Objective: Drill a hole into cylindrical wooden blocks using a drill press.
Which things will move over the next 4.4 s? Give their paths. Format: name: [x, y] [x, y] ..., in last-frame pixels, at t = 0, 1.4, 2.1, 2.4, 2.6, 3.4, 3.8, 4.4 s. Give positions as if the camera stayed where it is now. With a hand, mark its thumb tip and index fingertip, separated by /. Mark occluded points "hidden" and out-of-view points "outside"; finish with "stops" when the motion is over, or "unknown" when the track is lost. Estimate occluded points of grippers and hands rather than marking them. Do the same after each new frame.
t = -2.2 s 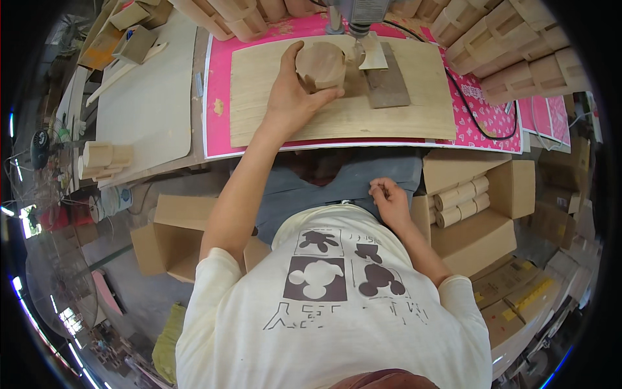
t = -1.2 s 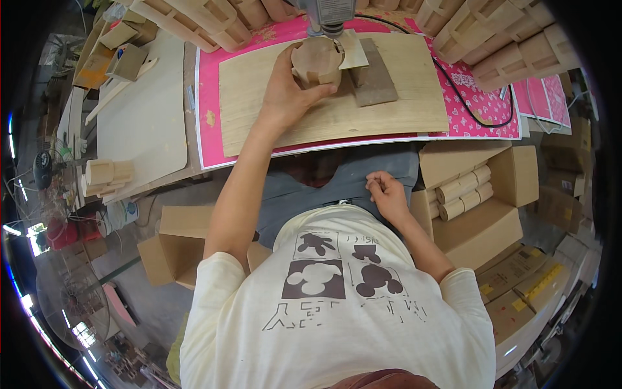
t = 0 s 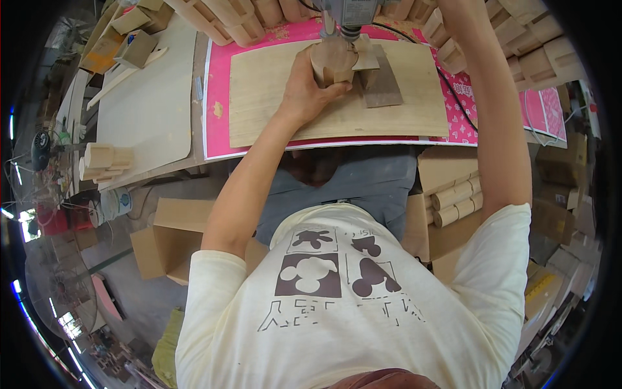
notched cylindrical wooden block: [333, 60] [314, 69] [325, 61] [328, 60] [330, 60] stops
left hand: [348, 87]/[323, 48] [326, 105]/[290, 72] [342, 87]/[314, 48] [344, 87]/[316, 48] [346, 87]/[320, 48] [354, 86]/[340, 52] [351, 85]/[327, 48] [349, 86]/[326, 50]
right hand: outside [406, 43]/[401, 46] [396, 69]/[396, 64] [397, 70]/[396, 65] [397, 70]/[396, 65] outside [444, 18]/[433, 5] outside

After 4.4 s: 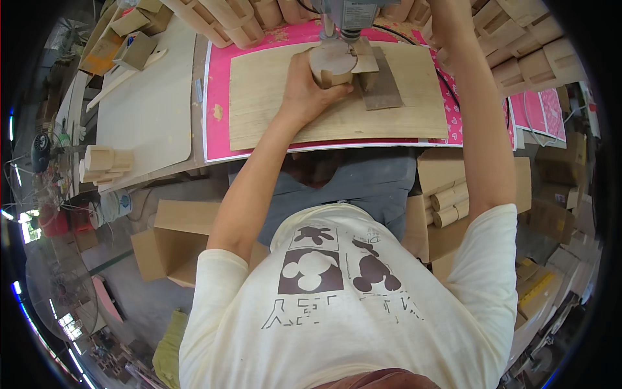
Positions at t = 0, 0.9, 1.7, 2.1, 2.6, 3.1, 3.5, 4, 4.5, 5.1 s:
notched cylindrical wooden block: [332, 63] [321, 67] [334, 62] [333, 63] [333, 63] [333, 65] [307, 83] [427, 176] [425, 212] [439, 209]
left hand: [348, 89]/[325, 52] [333, 95]/[308, 55] [345, 91]/[321, 51] [346, 91]/[324, 51] [347, 90]/[326, 51] [346, 90]/[325, 50] [321, 109]/[296, 71] [379, 197]/[376, 138] [357, 191]/[368, 155] [348, 200]/[354, 172]
right hand: outside [404, 72]/[405, 66] [403, 71]/[403, 66] outside [443, 12]/[430, 6] outside [407, 58]/[404, 47] [388, 193]/[412, 164] [418, 211]/[418, 216] [425, 211]/[423, 217]

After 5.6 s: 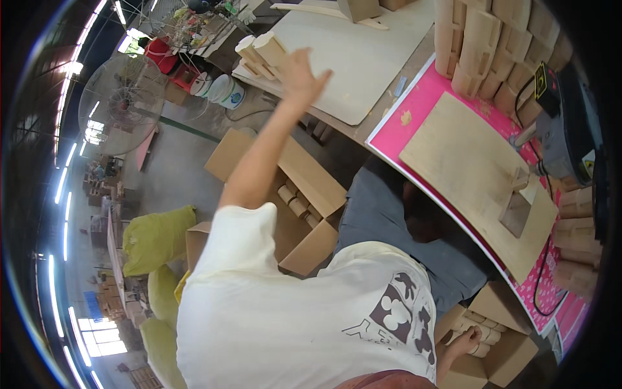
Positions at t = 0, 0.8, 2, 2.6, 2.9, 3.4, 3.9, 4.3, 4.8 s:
notched cylindrical wooden block: [468, 336] [469, 322] stops
notched cylindrical wooden block: [271, 50] [283, 46] [496, 161] [508, 168] [508, 168] [509, 169] [508, 169] [506, 168] [485, 171]
left hand: [330, 72]/[307, 50] [287, 42]/[270, 29] [487, 188]/[486, 138] [498, 194]/[500, 145] [499, 193]/[503, 150] [501, 194]/[508, 155] [501, 194]/[507, 153] [497, 191]/[501, 149] [463, 188]/[467, 139]
right hand: [472, 329]/[471, 329] [464, 313]/[464, 311] [441, 278]/[442, 275] [445, 275]/[445, 274] [542, 236]/[540, 228] unknown

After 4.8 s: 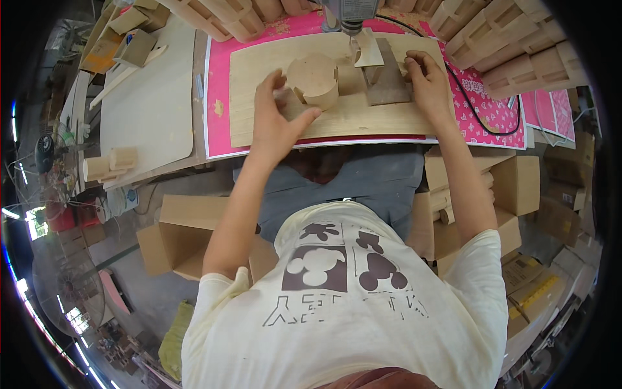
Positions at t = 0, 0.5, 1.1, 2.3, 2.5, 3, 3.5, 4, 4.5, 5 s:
notched cylindrical wooden block: [313, 81] [327, 60] [334, 56] [337, 56] [330, 60] [326, 78] [331, 57] [335, 55] stops
left hand: [313, 111]/[278, 71] [338, 87]/[313, 44] [348, 84]/[323, 41] [349, 84]/[323, 41] [344, 88]/[310, 52] [333, 109]/[303, 60] [347, 85]/[314, 43] [354, 82]/[322, 41] [356, 82]/[329, 43] [356, 83]/[330, 44]
right hand: [406, 60]/[404, 57] [403, 68]/[403, 59] [407, 23]/[403, 19] outside outside [412, 60]/[413, 54] stops

